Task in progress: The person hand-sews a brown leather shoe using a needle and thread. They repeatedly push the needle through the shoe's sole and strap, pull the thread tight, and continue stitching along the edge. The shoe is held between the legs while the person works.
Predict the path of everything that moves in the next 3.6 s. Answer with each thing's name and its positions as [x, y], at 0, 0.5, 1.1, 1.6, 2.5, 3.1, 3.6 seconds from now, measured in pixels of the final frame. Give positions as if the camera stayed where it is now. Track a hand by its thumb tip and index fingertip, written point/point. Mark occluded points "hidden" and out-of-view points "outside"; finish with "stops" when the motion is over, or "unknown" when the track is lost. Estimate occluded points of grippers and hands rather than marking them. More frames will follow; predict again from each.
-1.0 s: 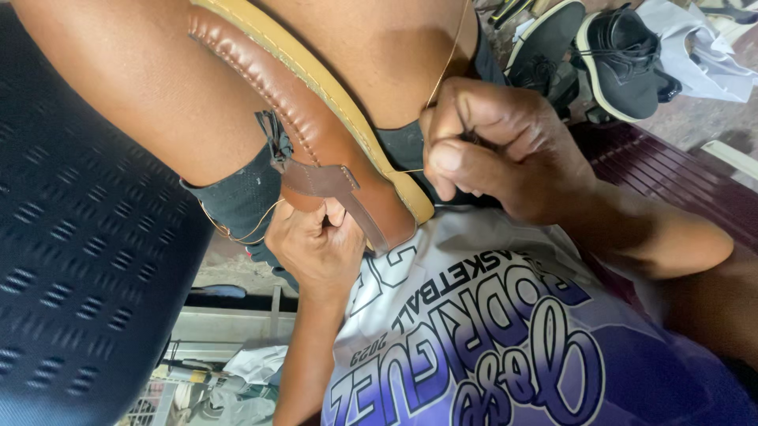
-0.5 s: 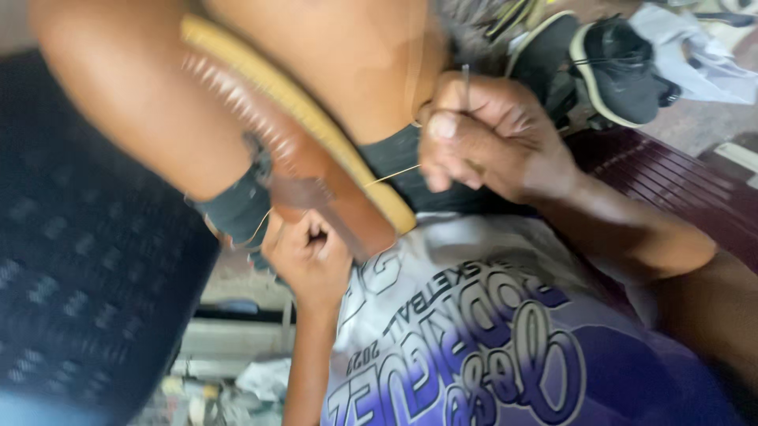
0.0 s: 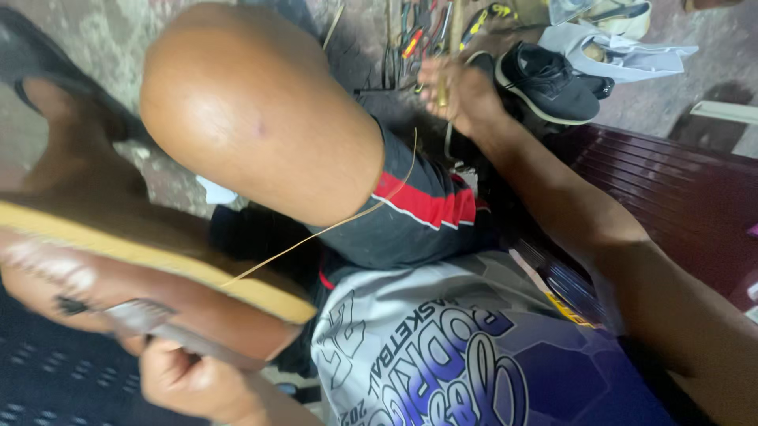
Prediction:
brown leather tassel loafer: [154, 296] [85, 319] [190, 239] [208, 225] [334, 139] [387, 100] [334, 93]
tan sewing thread: [326, 231] [291, 266] [394, 255] [399, 234] [446, 284] [464, 277] hidden
stitching awl needle: [443, 91] [427, 89] [528, 64] hidden hidden hidden hidden
large metal scissors: hidden hidden hidden hidden [512, 148] [428, 95] [468, 153]
left hand: [196, 316]/[203, 327] [145, 323]/[148, 347] [220, 282]/[231, 295] [247, 232]/[231, 259] [368, 223]/[354, 219] [435, 213]/[397, 196] [411, 198]/[375, 197]
right hand: [440, 64]/[424, 66] [417, 73]/[403, 67] [521, 50]/[517, 46] [509, 86]/[504, 99] [511, 163]/[505, 167] [419, 193]/[454, 189] [455, 265]/[486, 244]

